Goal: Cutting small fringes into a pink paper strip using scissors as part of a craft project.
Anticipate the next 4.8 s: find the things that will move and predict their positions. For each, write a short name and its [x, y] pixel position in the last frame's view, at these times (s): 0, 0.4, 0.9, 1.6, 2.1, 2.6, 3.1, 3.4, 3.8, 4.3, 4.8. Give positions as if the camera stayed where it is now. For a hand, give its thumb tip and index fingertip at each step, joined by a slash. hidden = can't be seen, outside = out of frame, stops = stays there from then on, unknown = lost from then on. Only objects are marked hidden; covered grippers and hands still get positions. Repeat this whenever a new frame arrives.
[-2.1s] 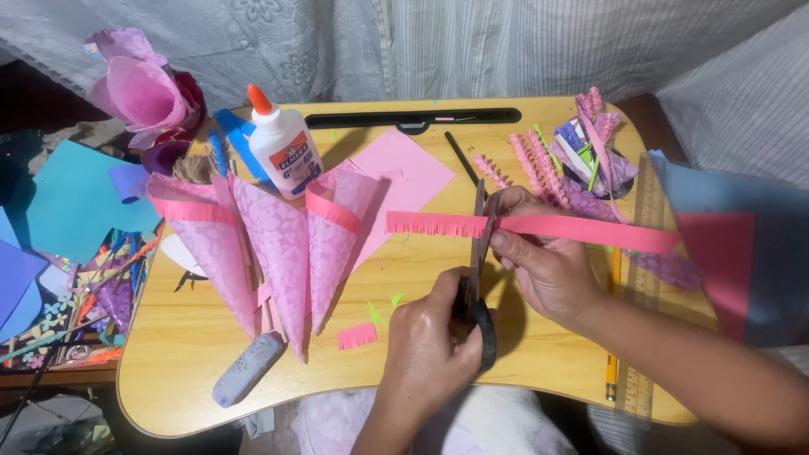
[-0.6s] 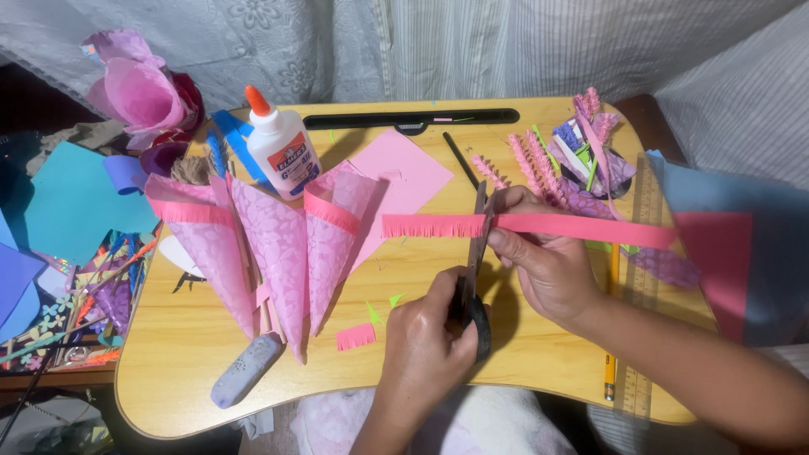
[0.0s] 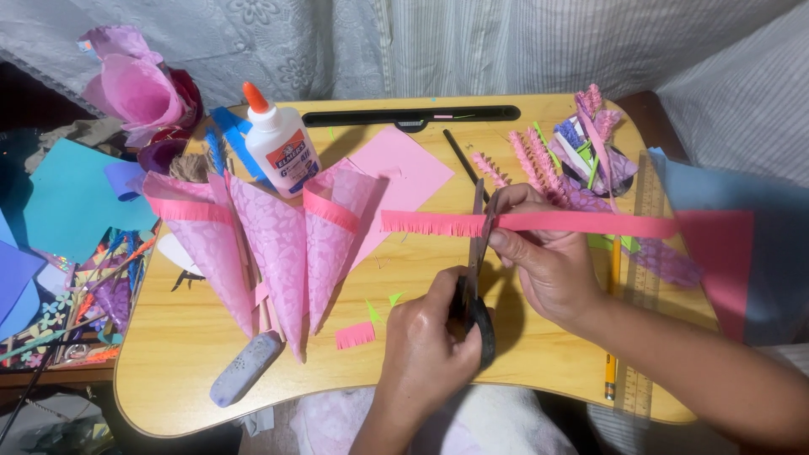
long pink fringed paper strip: [528, 221] [527, 222] [526, 223] [523, 223] [529, 217] [537, 229] [528, 219] [532, 223] [543, 214] [509, 226] [510, 225]
right hand: [494, 237]/[493, 229] [492, 235]/[498, 223] [491, 237]/[494, 227] [491, 238]/[496, 227] [489, 236]/[491, 222] [515, 224]/[497, 241] [512, 220]/[516, 182] [519, 246]/[518, 238] [771, 204]/[623, 235] [497, 237]/[499, 208] [502, 238]/[503, 242]

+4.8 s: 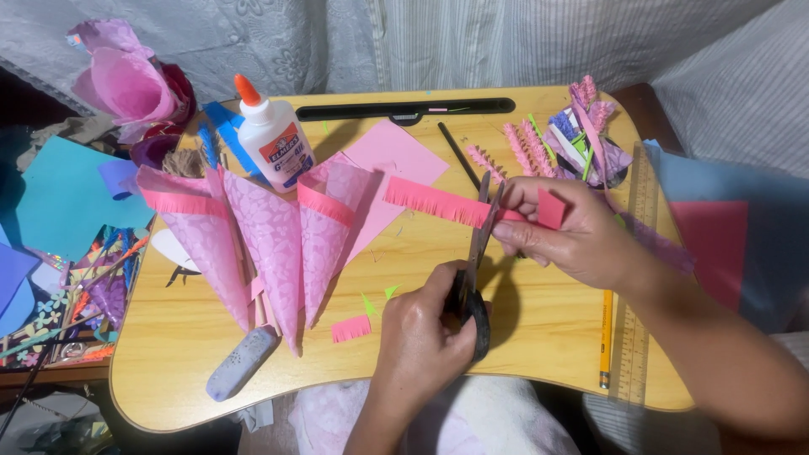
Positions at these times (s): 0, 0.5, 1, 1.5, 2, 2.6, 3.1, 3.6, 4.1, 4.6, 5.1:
right hand: [496, 229]/[497, 233] [503, 232]/[500, 237] [504, 232]/[497, 235] [504, 242]/[496, 235] [503, 240]/[501, 237] [501, 241]/[503, 233] [500, 239]/[505, 229] [500, 242]/[502, 228] [499, 239]/[505, 226] [495, 235]/[505, 220] [492, 227]/[501, 208]

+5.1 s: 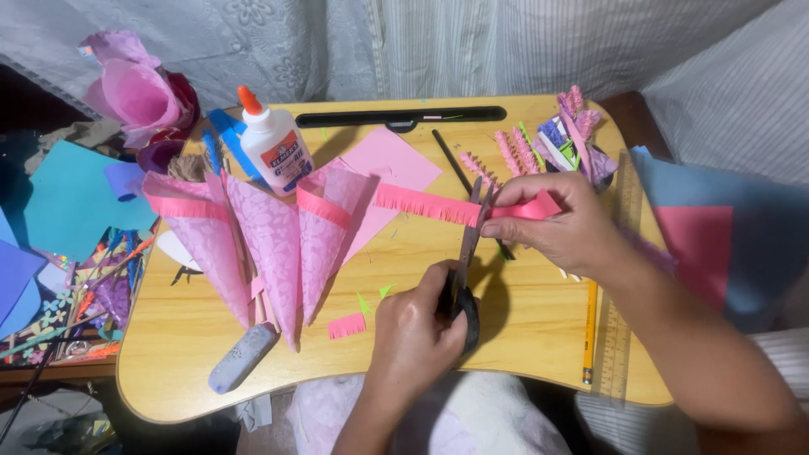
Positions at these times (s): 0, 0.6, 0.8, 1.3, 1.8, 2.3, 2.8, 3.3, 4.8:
black-handled scissors: [464, 262] [467, 213] [466, 212] [465, 203] [460, 203] [455, 212] stops
long pink fringed paper strip: [496, 212] [498, 159] [502, 158] [499, 154] [492, 159] [486, 166] stops
left hand: [461, 309]/[462, 268] [474, 257]/[456, 240] [467, 257]/[448, 241] [464, 247]/[452, 210] [461, 250]/[453, 211] [453, 256]/[444, 219] [451, 259]/[444, 223] [451, 262]/[441, 229] [449, 259]/[441, 243]
right hand: [482, 236]/[490, 218] [477, 186]/[492, 174] [482, 178]/[496, 173] [475, 172]/[489, 168] [476, 176]/[489, 172] [473, 181]/[485, 181] [481, 186]/[495, 182] stops

